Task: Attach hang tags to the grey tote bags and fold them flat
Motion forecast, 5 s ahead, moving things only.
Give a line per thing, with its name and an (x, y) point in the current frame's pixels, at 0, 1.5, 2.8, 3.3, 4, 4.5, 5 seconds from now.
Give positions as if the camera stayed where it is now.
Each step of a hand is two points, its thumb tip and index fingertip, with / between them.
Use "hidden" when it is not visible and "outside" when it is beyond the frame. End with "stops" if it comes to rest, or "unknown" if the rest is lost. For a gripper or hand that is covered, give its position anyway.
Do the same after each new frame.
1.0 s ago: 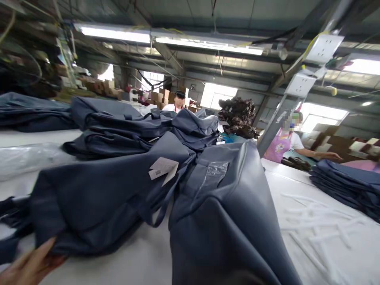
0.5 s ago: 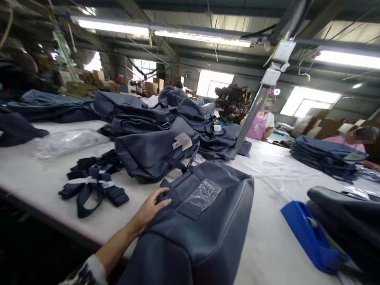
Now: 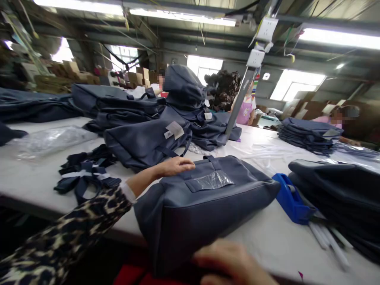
grey tote bag with clear pocket and hang tags: (205, 204) (217, 209) (213, 195) (216, 199) (220, 197) (209, 190) (204, 186)
left hand: (195, 171)/(195, 171) (161, 210)/(156, 194) (201, 206)/(205, 206) (194, 221)/(204, 212) (185, 205)/(183, 207) (159, 200)/(149, 177) (154, 191)/(151, 186)
right hand: (222, 255)/(212, 230) (239, 229)/(243, 216) (257, 222)/(260, 230) (244, 237)/(236, 224) (201, 222)/(196, 212) (187, 203)/(179, 200) (185, 214)/(170, 207)

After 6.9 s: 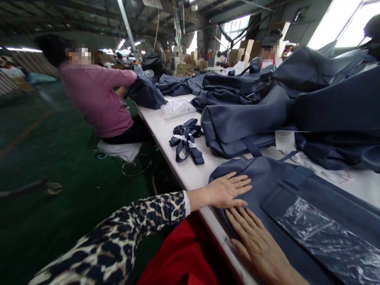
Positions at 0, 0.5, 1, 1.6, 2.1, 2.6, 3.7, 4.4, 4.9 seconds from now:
grey tote bag with clear pocket and hang tags: (300, 222) (332, 271) (295, 240) (298, 245) (297, 243) (289, 234) (295, 244) (295, 240) outside
left hand: (249, 205)/(255, 188) (254, 213)/(264, 200) outside outside outside outside outside (274, 278)/outside unknown
right hand: (233, 236)/(225, 213) outside/(299, 273) unknown

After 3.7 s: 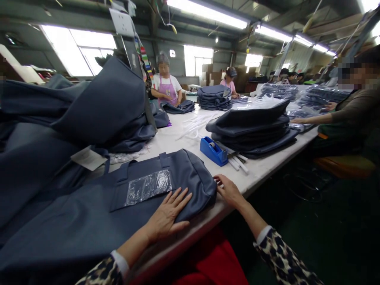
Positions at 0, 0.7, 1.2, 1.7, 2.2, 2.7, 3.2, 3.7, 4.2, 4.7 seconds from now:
grey tote bag with clear pocket and hang tags: (128, 212) (134, 207) (138, 171) (145, 105) (144, 197) (168, 191) (140, 198) (126, 204) (135, 202) (141, 201)
left hand: (188, 223)/(191, 195) (149, 236)/(161, 214) unknown
right hand: (217, 186)/(212, 180) (196, 207)/(188, 197) (205, 212)/(198, 207) (128, 133)/(161, 109) (130, 215)/(125, 200) (155, 220)/(143, 206) (95, 251)/(71, 250) (115, 258)/(85, 271) (113, 259)/(97, 248) (129, 249)/(125, 233)

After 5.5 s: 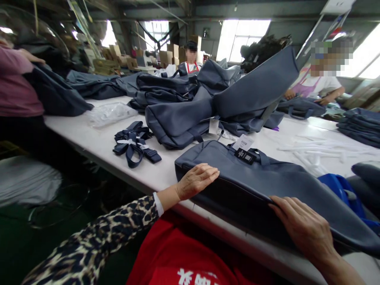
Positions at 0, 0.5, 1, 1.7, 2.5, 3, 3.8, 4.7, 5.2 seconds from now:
grey tote bag with clear pocket and hang tags: (261, 194) (257, 193) (254, 190) (231, 189) (243, 186) (246, 181) (239, 180) (246, 179) (247, 177)
left hand: (212, 181)/(221, 175) (215, 185)/(215, 184) (210, 211)/(210, 211) (277, 231)/(291, 219) (294, 232)/(301, 218) (292, 243)/(313, 223) (296, 239)/(311, 218) (310, 271)/(350, 272) (328, 280)/(356, 268)
right hand: (273, 206)/(272, 200) (282, 218)/(278, 209) (270, 236)/(270, 238) (268, 247)/(273, 247) (357, 267)/(343, 244) (346, 224)/(335, 235) (346, 218)/(342, 232) (366, 247)/(346, 249) (351, 247)/(358, 255)

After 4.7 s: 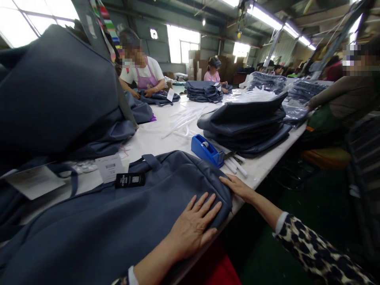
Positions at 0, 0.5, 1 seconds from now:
grey tote bag with clear pocket and hang tags: (122, 222) (122, 216) (130, 212)
left hand: (214, 230)/(223, 206) (221, 224)/(223, 197) (222, 224)/(219, 191)
right hand: (220, 177)/(219, 183) (216, 184)/(222, 182) (224, 190)/(220, 175)

